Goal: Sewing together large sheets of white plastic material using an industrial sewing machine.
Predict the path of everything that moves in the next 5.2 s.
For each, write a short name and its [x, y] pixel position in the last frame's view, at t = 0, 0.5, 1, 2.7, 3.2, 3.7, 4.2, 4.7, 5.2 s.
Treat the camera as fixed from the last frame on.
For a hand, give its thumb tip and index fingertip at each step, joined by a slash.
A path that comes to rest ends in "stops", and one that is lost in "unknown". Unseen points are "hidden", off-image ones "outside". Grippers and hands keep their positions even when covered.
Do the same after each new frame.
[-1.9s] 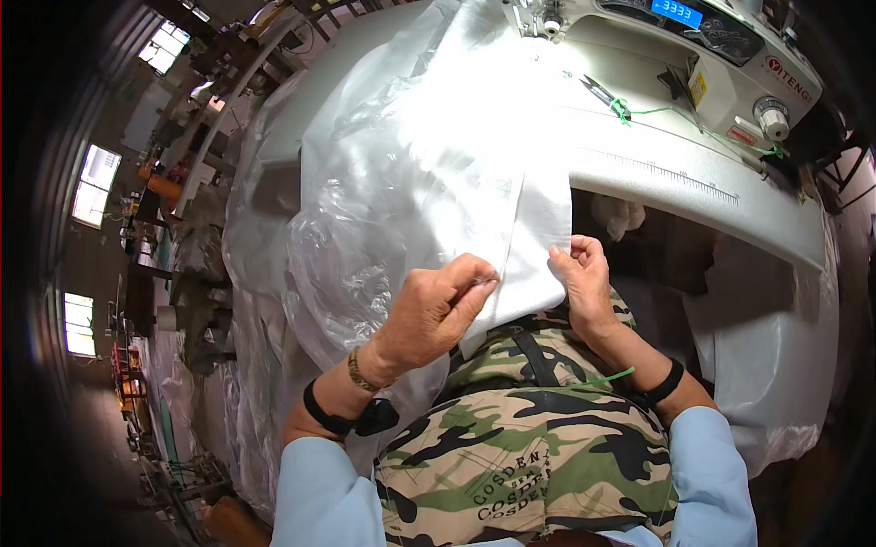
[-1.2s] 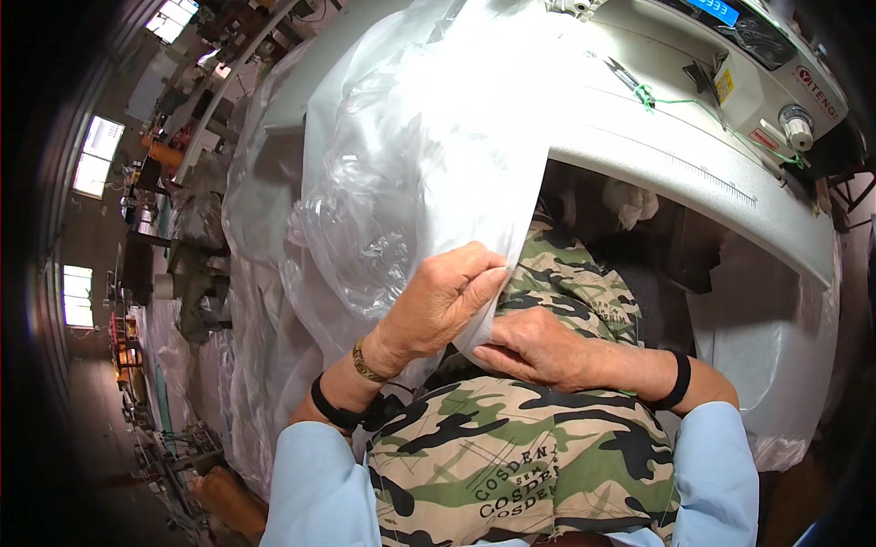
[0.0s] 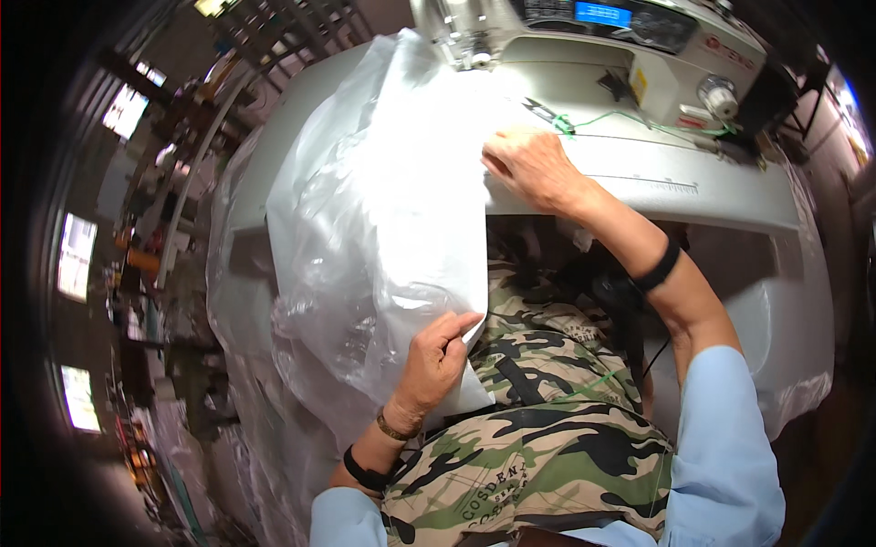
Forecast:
translucent plastic sheeting with white panel: [376, 226] [376, 202] [371, 180] [348, 182] [343, 175] [331, 185] [330, 191] [329, 190] [336, 187]
left hand: [453, 339]/[477, 316] [437, 282]/[458, 267] [450, 168]/[464, 167] [408, 313]/[417, 301] [436, 179]/[428, 149] [457, 225]/[438, 159] [450, 183]/[445, 146] [464, 177]/[458, 145] [461, 198]/[445, 150]
right hand: [488, 166]/[498, 160] [470, 159]/[475, 127] [472, 154]/[474, 128] [484, 178]/[485, 167] [533, 181]/[537, 179] [499, 191]/[489, 185] [524, 267]/[513, 258] [520, 185]/[499, 173] [497, 151]/[491, 143]

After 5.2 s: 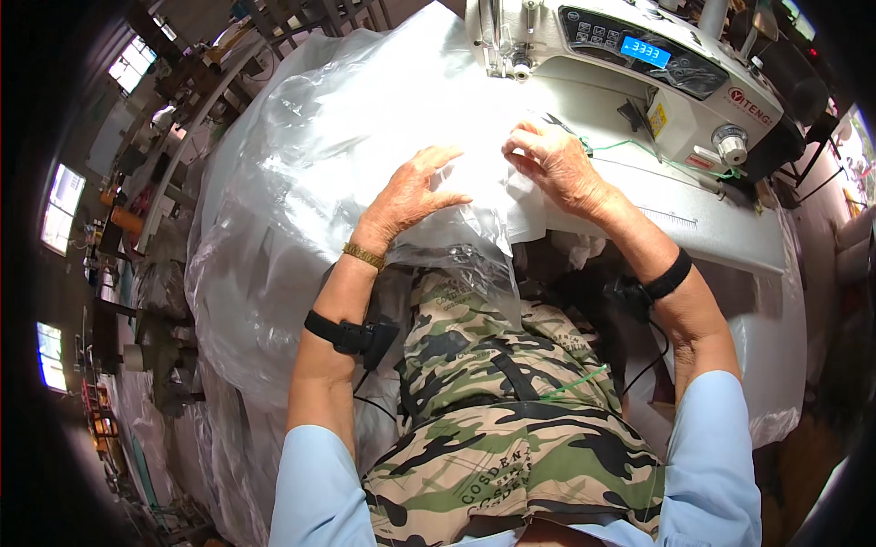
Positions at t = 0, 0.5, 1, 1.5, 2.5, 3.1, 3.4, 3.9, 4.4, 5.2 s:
translucent plastic sheeting with white panel: [349, 171] [350, 154] [351, 159] [352, 144] [374, 139] [390, 144] [376, 158] [373, 161] [363, 165] [360, 176]
left hand: [473, 202]/[463, 152] [472, 206]/[462, 154] [487, 176]/[473, 163] [476, 144]/[472, 134] [498, 165]/[496, 154] [511, 178]/[507, 175] [508, 180]/[508, 173] [514, 192]/[514, 182] [511, 198]/[514, 185] [513, 206]/[521, 188]
right hand: [517, 161]/[513, 153] [510, 163]/[511, 157] [502, 153]/[503, 140] [456, 233]/[453, 192] [415, 208]/[433, 170] [466, 283]/[467, 254] [538, 238]/[534, 242] [520, 229]/[522, 247] [522, 241]/[535, 241] [531, 245]/[540, 251]

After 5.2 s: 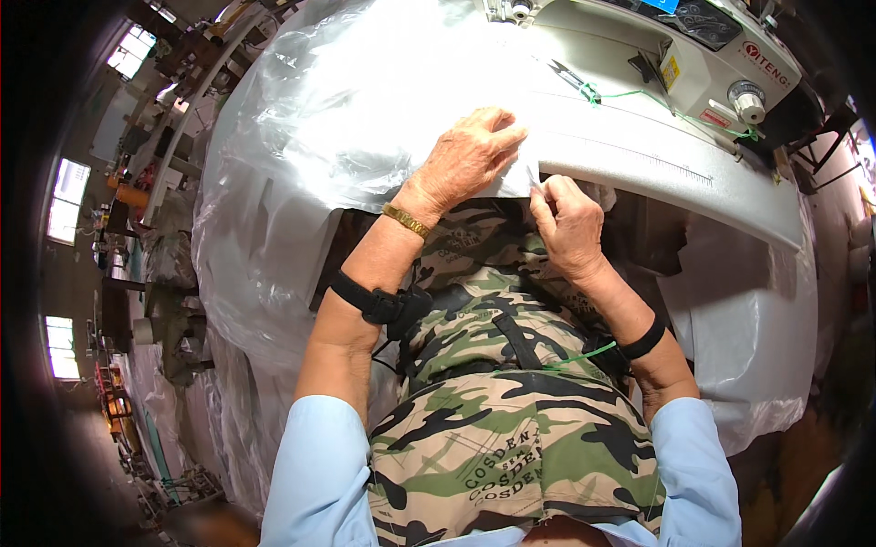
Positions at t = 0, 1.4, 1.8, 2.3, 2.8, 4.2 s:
translucent plastic sheeting with white panel: [356, 123] [358, 91] [356, 78] [344, 87] [335, 90] [335, 93]
left hand: [516, 153]/[524, 134] [471, 153]/[497, 142] [468, 112]/[488, 104] [472, 91]/[490, 76] [422, 118]/[414, 106] [467, 101]/[482, 92]
right hand: [535, 194]/[545, 200] [506, 125]/[508, 110] [501, 109]/[498, 94] [509, 91]/[503, 82] [513, 93]/[505, 87] [507, 94]/[506, 89]

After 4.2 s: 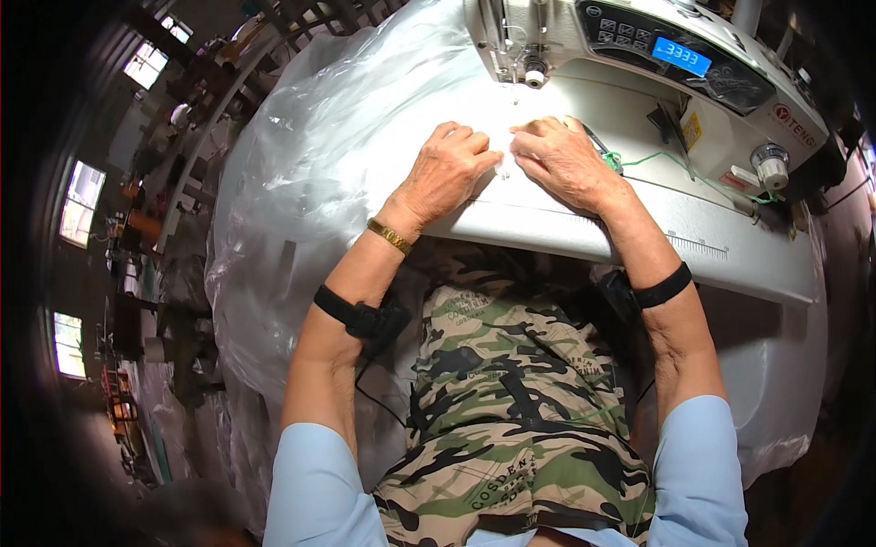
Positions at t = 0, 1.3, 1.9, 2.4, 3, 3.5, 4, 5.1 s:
translucent plastic sheeting with white panel: [342, 157] [329, 173] [330, 167] [325, 152] [309, 173] [315, 158] [318, 144] [289, 175]
thread snips with green string: [600, 148] [600, 148] [600, 148] [600, 148] [585, 141] [530, 135] [516, 124] [610, 143]
left hand: [480, 167]/[496, 157] [485, 186]/[505, 173] [484, 162]/[484, 145] [485, 122]/[478, 120] [443, 101]/[445, 103] [433, 124]/[435, 115] [444, 133]/[445, 126] [477, 132]/[480, 123]
right hand: [521, 159]/[521, 152] [521, 189]/[510, 166] [518, 186]/[514, 159] [514, 172]/[520, 134] [576, 150]/[597, 137] [540, 145]/[546, 136] [530, 135]/[530, 126] [483, 233]/[501, 184]

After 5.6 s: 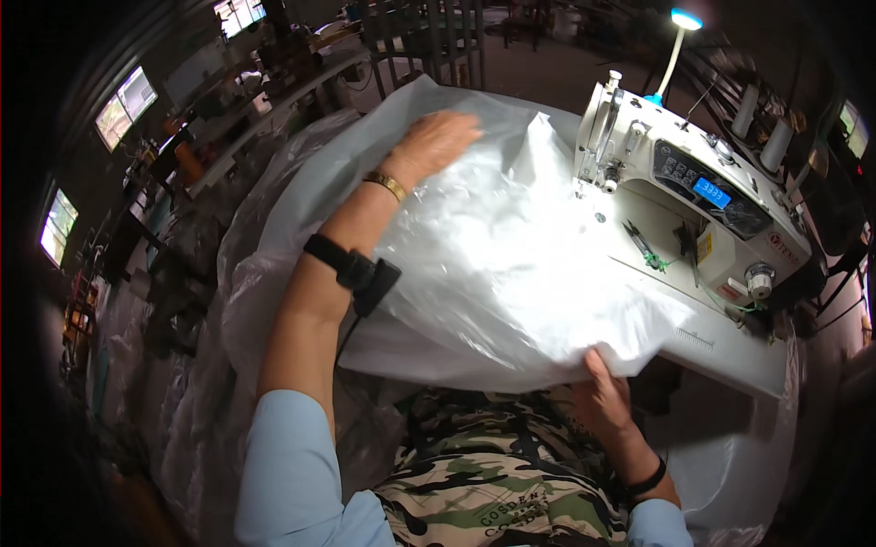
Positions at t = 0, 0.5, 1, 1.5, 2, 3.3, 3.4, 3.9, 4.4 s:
translucent plastic sheeting with white panel: [472, 253] [484, 276] [492, 270] [509, 254] [495, 257] stops
white woven plastic sheet: [732, 444] [732, 444] [732, 444] [732, 444] [720, 493] [777, 484] [782, 517] [822, 466] [717, 363]
left hand: [478, 136]/[472, 128] [355, 195]/[348, 187] [407, 169]/[412, 155] [475, 204]/[471, 181] [465, 194]/[464, 176] [480, 193]/[480, 172] [550, 226]/[558, 195] [699, 460]/[741, 426] [401, 252]/[415, 204]
right hand: [587, 357]/[576, 351] [646, 355]/[643, 332] [618, 271]/[612, 264] [688, 428]/[687, 430] [662, 515]/[677, 522] unknown

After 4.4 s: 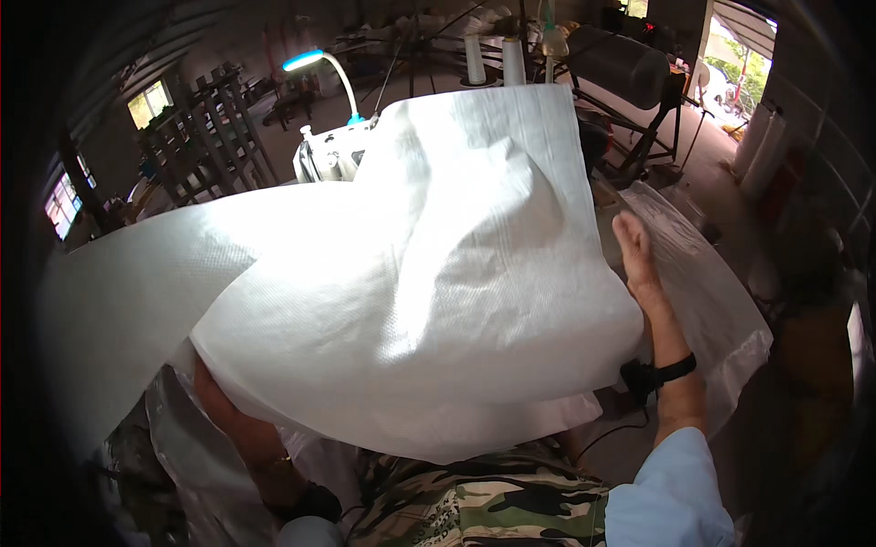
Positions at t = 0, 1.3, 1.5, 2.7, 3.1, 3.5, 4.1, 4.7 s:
translucent plastic sheeting with white panel: [205, 472] [205, 472] [205, 472] [205, 472] [205, 472] [205, 472] [351, 334] [347, 350]
white woven plastic sheet: [404, 287] [291, 366] [313, 381] [290, 362] [293, 382] [299, 378] [386, 321] [378, 330]
left hand: [214, 357]/[211, 321] [136, 371]/[120, 335] [294, 280]/[299, 248] [367, 289]/[362, 285] [367, 301]/[361, 294] [365, 302]/[358, 288] [309, 255]/[307, 251] [303, 223]/[305, 221]
right hand: [616, 218]/[617, 212] [396, 357]/[409, 354] [400, 371]/[409, 364] [381, 287]/[372, 288] [386, 305]/[374, 303] [384, 307]/[376, 302] [373, 378]/[364, 360] [403, 340]/[410, 336]

